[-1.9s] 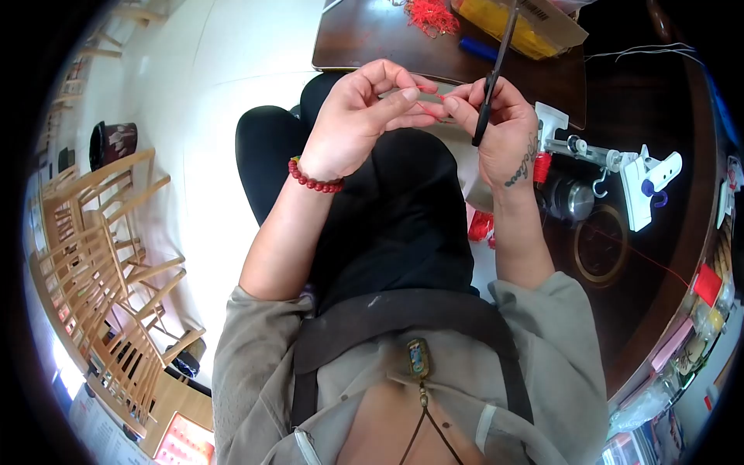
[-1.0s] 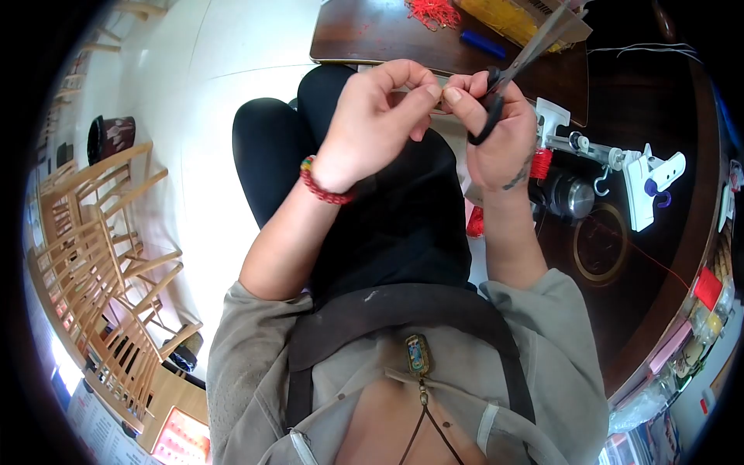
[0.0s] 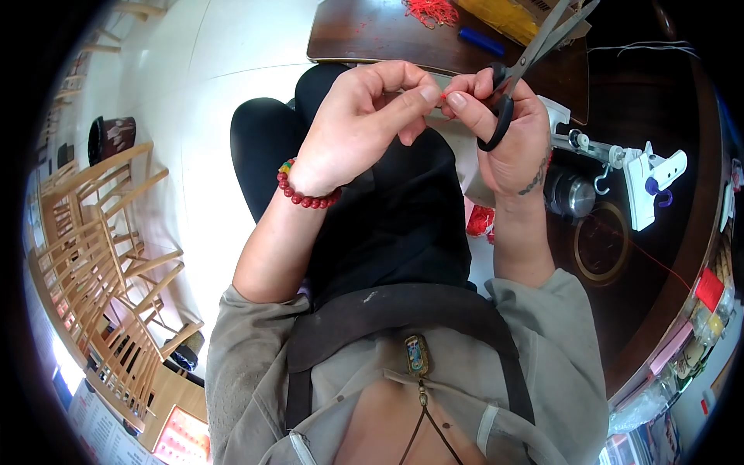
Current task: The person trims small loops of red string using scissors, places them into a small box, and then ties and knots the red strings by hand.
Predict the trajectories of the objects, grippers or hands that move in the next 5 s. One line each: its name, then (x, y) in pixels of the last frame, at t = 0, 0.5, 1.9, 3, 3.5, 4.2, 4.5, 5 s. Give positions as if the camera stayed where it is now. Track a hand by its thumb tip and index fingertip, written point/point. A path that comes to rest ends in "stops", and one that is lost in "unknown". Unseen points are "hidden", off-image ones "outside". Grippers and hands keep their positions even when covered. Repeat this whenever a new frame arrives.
black-handled scissors: (520, 69) (512, 60) (509, 33) (502, 45) (505, 47) (497, 47) (490, 42) (500, 44)
short red string loop: (443, 95) (442, 93) (435, 80) (434, 84) (431, 80) (422, 74) stops
left hand: (436, 93)/(439, 101) (429, 88)/(437, 94) (414, 76)/(428, 77) (418, 83)/(426, 93) (414, 80)/(425, 89) (377, 65)/(395, 73) (376, 66)/(393, 75) (359, 59)/(381, 64)
right hand: (457, 99)/(475, 91) (459, 94)/(473, 87) (460, 77)/(467, 70) (454, 81)/(466, 71) (447, 77)/(462, 70) (450, 76)/(461, 69) (447, 79)/(457, 73) (452, 69)/(462, 64)

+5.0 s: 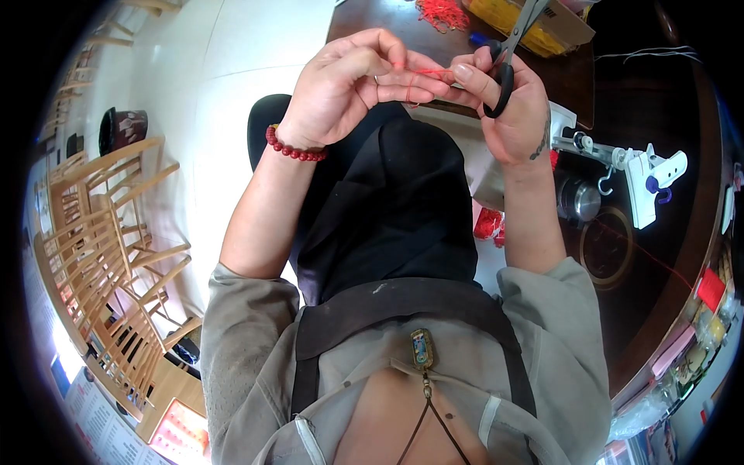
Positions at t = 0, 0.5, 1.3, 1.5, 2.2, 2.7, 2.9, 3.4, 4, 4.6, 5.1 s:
black-handled scissors: (508, 48) (526, 56) (526, 58) (523, 59) (520, 52) (513, 64) (499, 61) (505, 65) (475, 66) (512, 70) (476, 72)
short red string loop: (432, 72) (429, 82) (450, 84) (453, 85) (443, 78) (447, 77) (444, 79) (445, 83) (442, 85) (443, 81) (445, 86)
left hand: (379, 58)/(399, 64) (420, 66)/(429, 52) (434, 93)/(442, 81) (439, 97)/(445, 83) (425, 80)/(435, 81) (435, 86)/(444, 81) (430, 92)/(437, 84) (437, 89)/(442, 85) (427, 95)/(431, 88) (429, 90)/(440, 86) (437, 95)/(436, 90)
right hand: (464, 70)/(474, 66) (464, 73)/(480, 67) (474, 87)/(487, 80) (469, 86)/(486, 81) (463, 76)/(484, 70) (457, 87)/(480, 82) (455, 88)/(475, 81) (453, 86)/(475, 83) (449, 88)/(465, 79) (457, 89)/(476, 82) (449, 90)/(464, 71)

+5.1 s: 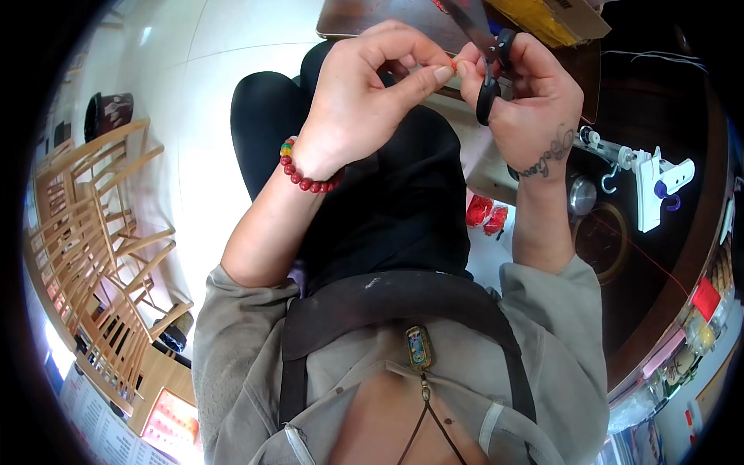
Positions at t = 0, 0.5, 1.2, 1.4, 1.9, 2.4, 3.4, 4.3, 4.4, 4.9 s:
black-handled scissors: (489, 52) (504, 46) (494, 45) (510, 49) (500, 47) (524, 48) (558, 87) (538, 143) (522, 178) (563, 206)
short red string loop: (455, 65) (450, 62) (448, 63) (447, 64) (444, 64) (446, 66) (462, 87) (472, 112) (480, 151) (544, 190)
left hand: (445, 73)/(443, 68) (442, 71)/(442, 67) (442, 72)/(445, 70) (437, 66)/(443, 65) (436, 68)/(441, 67) (428, 74)/(444, 71) (437, 92)/(441, 84) (456, 117)/(459, 104) (467, 150)/(469, 141) (540, 190)/(539, 187)
right hand: (458, 69)/(476, 50) (462, 69)/(485, 65) (454, 67)/(477, 63) (458, 67)/(481, 63) (454, 66)/(478, 62) (472, 63)/(491, 58) (472, 99)/(501, 80) (472, 123)/(506, 115) (482, 162)/(506, 157) (548, 194)/(558, 200)

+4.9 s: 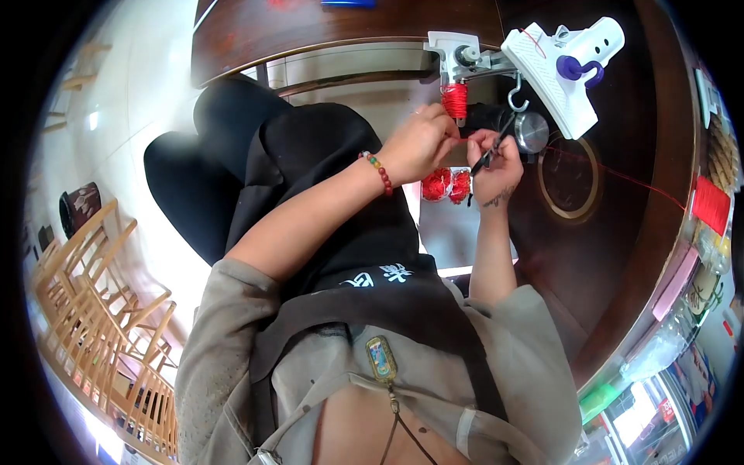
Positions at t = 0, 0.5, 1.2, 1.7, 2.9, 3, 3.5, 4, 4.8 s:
black-handled scissors: (493, 149) (493, 126) (418, 179) outside hidden hidden hidden hidden outside
short red string loop: (462, 139) (461, 121) hidden hidden outside outside outside outside outside
left hand: (454, 141)/(451, 139) (451, 117)/(444, 115) unknown
right hand: (472, 143)/(483, 144) (468, 120)/(479, 115) (396, 172)/(410, 166) outside outside outside outside outside (198, 2)/outside

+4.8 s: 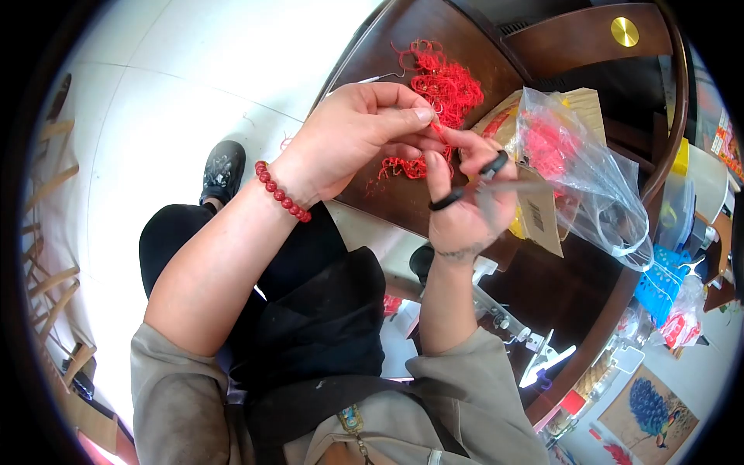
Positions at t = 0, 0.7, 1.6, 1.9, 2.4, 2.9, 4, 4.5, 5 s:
black-handled scissors: (480, 188) (514, 147) (514, 154) (503, 154) (513, 160) (511, 155) (508, 169) (504, 153) (509, 151)
short red string loop: (439, 131) (443, 144) (438, 148) (438, 146) (444, 142) (442, 146) (437, 136) (431, 138) (429, 138)
left hand: (425, 108)/(432, 120) (433, 152)/(445, 137) (419, 144)/(433, 136) (419, 144)/(434, 136) (429, 143)/(429, 137) (428, 149)/(429, 144) (422, 141)/(425, 134) (415, 137)/(416, 132) (414, 135)/(413, 130)
right hand: (429, 154)/(463, 161) (462, 156)/(482, 151) (441, 158)/(471, 157) (438, 156)/(466, 159) (448, 150)/(476, 152) (448, 153)/(475, 152) (440, 146)/(469, 157) (444, 148)/(462, 151) (444, 148)/(465, 149)

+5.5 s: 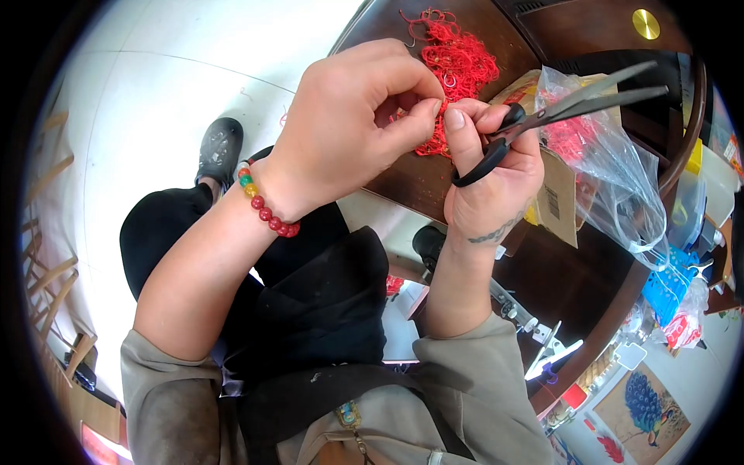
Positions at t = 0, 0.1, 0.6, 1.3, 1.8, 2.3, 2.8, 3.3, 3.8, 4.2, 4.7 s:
black-handled scissors: (530, 122) (524, 116) (532, 119) (504, 105) (511, 111) (531, 119) (514, 121) (513, 107) (528, 131) (509, 118) (522, 126)
left hand: (428, 108)/(427, 97) (428, 108)/(429, 97) (432, 106)/(432, 98) (418, 110)/(427, 103) (423, 109)/(427, 99) (424, 104)/(424, 97) (431, 108)/(434, 100) (428, 110)/(428, 110) (434, 111)/(435, 111) (432, 116)/(431, 114) (439, 108)/(439, 112)
right hand: (452, 116)/(482, 121) (450, 115)/(481, 119) (454, 116)/(482, 122) (443, 111)/(462, 106) (446, 111)/(466, 107) (453, 116)/(481, 122) (446, 110)/(474, 106) (443, 110)/(467, 104) (453, 121)/(480, 118) (444, 115)/(473, 107) (453, 116)/(480, 107)

